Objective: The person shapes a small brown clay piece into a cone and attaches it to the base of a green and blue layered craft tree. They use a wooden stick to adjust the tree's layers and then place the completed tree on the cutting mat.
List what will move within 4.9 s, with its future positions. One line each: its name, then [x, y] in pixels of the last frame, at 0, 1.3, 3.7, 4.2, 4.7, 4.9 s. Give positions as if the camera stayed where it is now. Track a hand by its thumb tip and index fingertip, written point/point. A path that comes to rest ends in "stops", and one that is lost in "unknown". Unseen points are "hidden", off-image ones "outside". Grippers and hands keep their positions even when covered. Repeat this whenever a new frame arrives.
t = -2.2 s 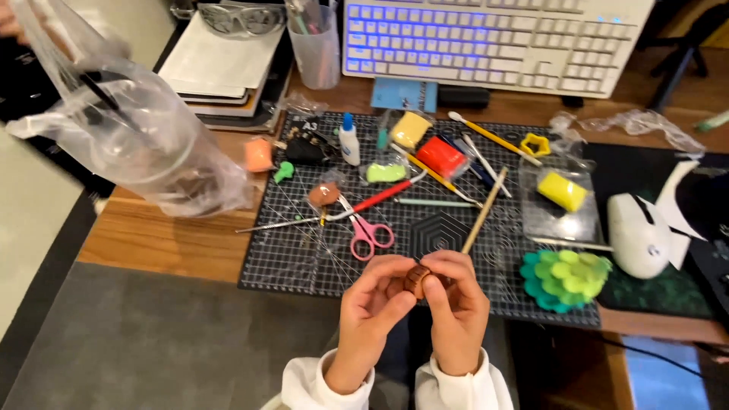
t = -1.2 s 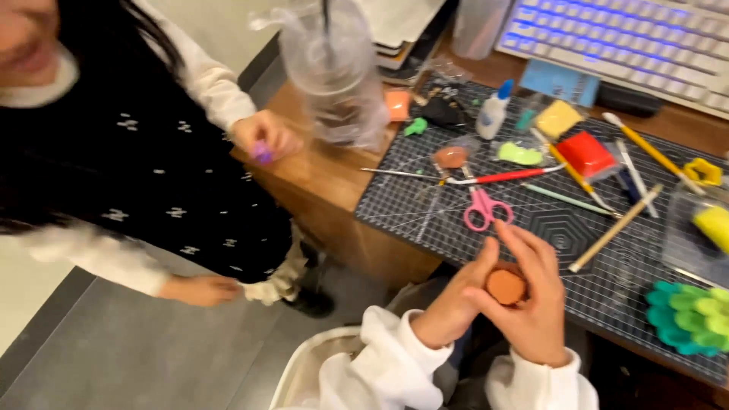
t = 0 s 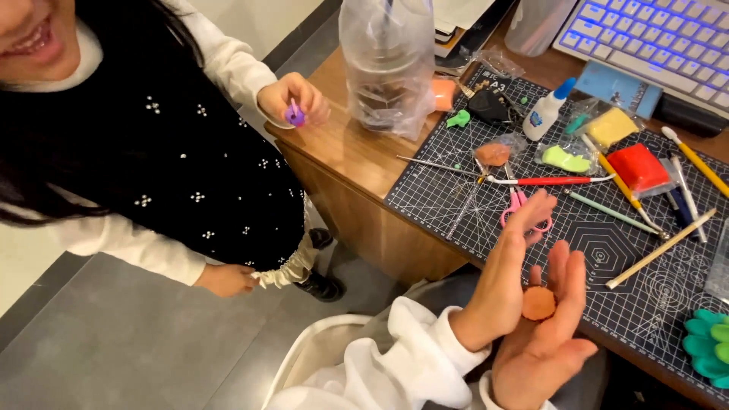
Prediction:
small brown ridged clay piece: [539, 303] [558, 286] hidden hidden [546, 244] [550, 246]
left hand: [537, 250]/[575, 216] [550, 259]/[574, 219] [303, 126]/[305, 115] [301, 124]/[305, 114] [521, 270]/[526, 251] [540, 249]/[545, 225]
right hand: [593, 342]/[578, 258] [639, 348]/[636, 252] unknown

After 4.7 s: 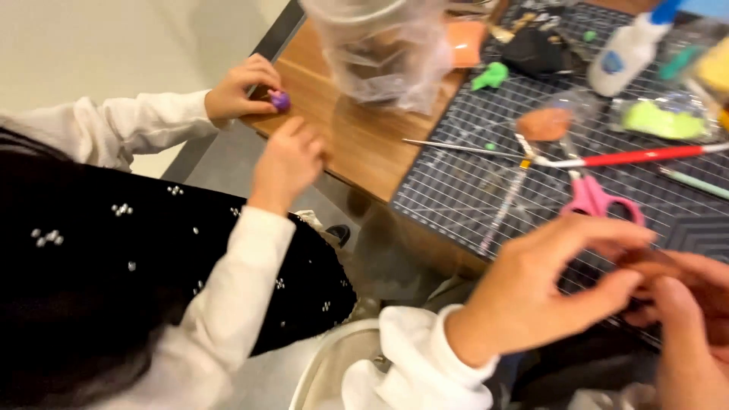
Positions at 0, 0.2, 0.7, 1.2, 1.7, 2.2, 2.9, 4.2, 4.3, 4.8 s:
small brown ridged clay piece: [652, 268] [668, 281] [669, 273] [662, 282] [656, 283] [654, 283] [658, 294] [637, 288] [639, 288] [726, 273]
left hand: [612, 312]/[620, 283] [656, 296]/[666, 255] [654, 280]/[676, 247] [657, 289]/[662, 248] [659, 285]/[670, 258] [670, 290]/[683, 268] [675, 289]/[700, 270] [672, 292]/[684, 279] [673, 293]/[685, 282] outside
right hand: [664, 281]/[645, 256] [679, 282]/[686, 268] [682, 285]/[687, 260] [679, 291]/[682, 262] [677, 293]/[665, 271] [683, 297]/[682, 269] [677, 294]/[669, 283] [667, 296]/[663, 286] [669, 298]/[662, 287] outside

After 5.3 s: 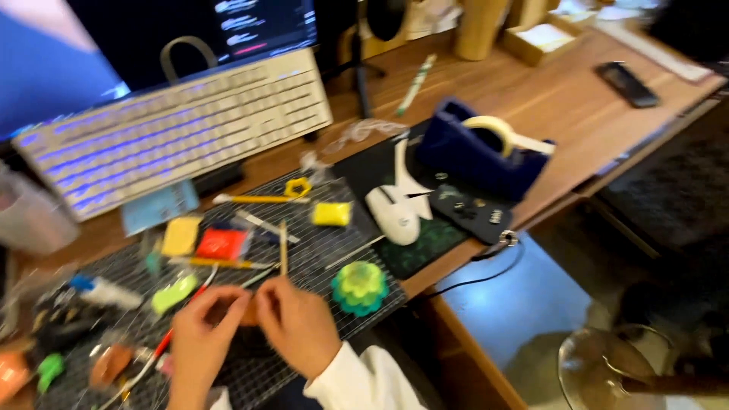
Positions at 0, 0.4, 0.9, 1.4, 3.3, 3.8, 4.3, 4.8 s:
small brown ridged clay piece: [248, 311] [269, 299] hidden hidden [494, 399] outside [363, 386] [271, 359]
left hand: [244, 300]/[247, 299] [270, 296]/[264, 281] [328, 304]/[321, 289] [322, 312]/[320, 294] unknown
right hand: [260, 298]/[263, 298] [285, 283]/[284, 286] [341, 294]/[340, 294] [362, 322]/[353, 311] outside/[448, 308] outside unknown

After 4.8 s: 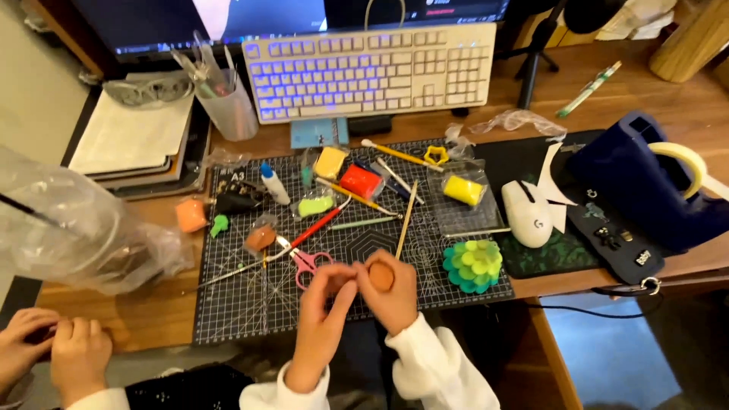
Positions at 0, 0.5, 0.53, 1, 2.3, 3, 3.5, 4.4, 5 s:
small brown ridged clay piece: [382, 276] [381, 278] [381, 279] [359, 262] [362, 257] [368, 265] stops
left hand: [351, 282]/[356, 273] [352, 278]/[356, 267] [352, 279]/[357, 267] [357, 274]/[351, 250] [352, 261]/[371, 249] [376, 278]/[365, 259] [370, 277]/[362, 248] [366, 274]/[366, 244] [355, 273]/[368, 251]
right hand: [355, 266]/[365, 280] [351, 271]/[360, 286] [351, 270]/[361, 286] [329, 271]/[351, 248] [376, 265]/[375, 256] [388, 266]/[390, 266] [386, 270]/[390, 273] [381, 270]/[380, 269] [369, 284]/[372, 276]

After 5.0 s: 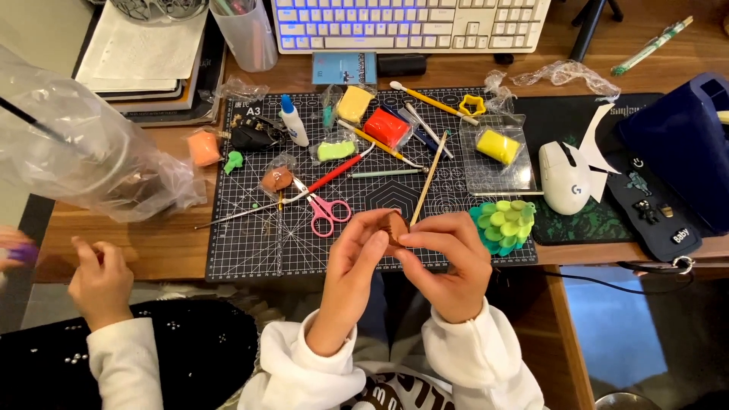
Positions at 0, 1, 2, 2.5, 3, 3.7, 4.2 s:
small brown ridged clay piece: [394, 229] [388, 244] [389, 247] [384, 204] [379, 212] [380, 207] [388, 217]
left hand: [383, 233]/[397, 211] [375, 231]/[410, 246] [371, 231]/[409, 250] [347, 223]/[358, 213] [361, 229]/[363, 201] [360, 233]/[357, 203] [363, 221]/[354, 197]
right hand: [397, 246]/[401, 238] [371, 259]/[380, 222] [367, 260]/[383, 231] [375, 214]/[378, 180] [373, 224]/[381, 194] [372, 224]/[381, 191] [409, 244]/[401, 232]

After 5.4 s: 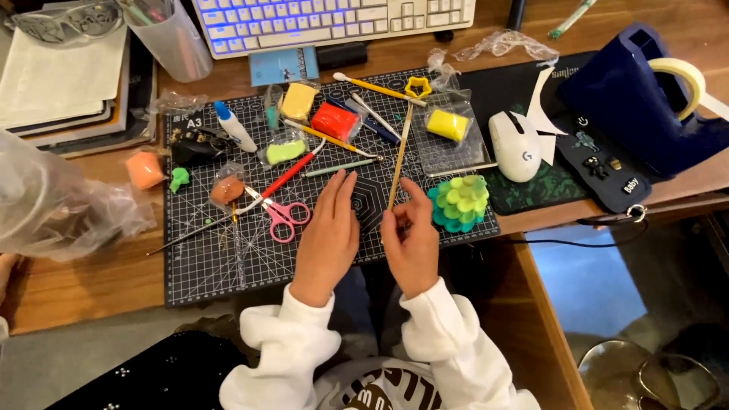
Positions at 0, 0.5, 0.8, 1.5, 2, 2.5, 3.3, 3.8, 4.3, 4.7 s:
wooden stick: [400, 157] [398, 172] [376, 191] [514, 294] [516, 282] [554, 295] [539, 289] [538, 302] [505, 286] hidden
green and blue layered craft tree: [459, 203] [459, 203] [459, 203] [459, 203] [459, 203] [465, 205] [463, 207] [461, 215] [451, 213] [468, 238]
left hand: [348, 214]/[356, 173] [365, 228]/[347, 173] [370, 227]/[335, 177] [436, 225]/[434, 191] [501, 199]/[499, 176] [501, 198]/[500, 178] [501, 203]/[499, 185] [493, 209]/[498, 198] [492, 204]/[500, 188] [518, 239]/[525, 215]
right hand: [390, 214]/[405, 181] [377, 196]/[375, 182] [362, 206]/[357, 192] [484, 311]/[482, 300] [508, 311]/[502, 296] [550, 314]/[537, 292] [535, 302]/[522, 287] [534, 318]/[522, 303] [500, 309]/[489, 291] [472, 288]/[461, 277]

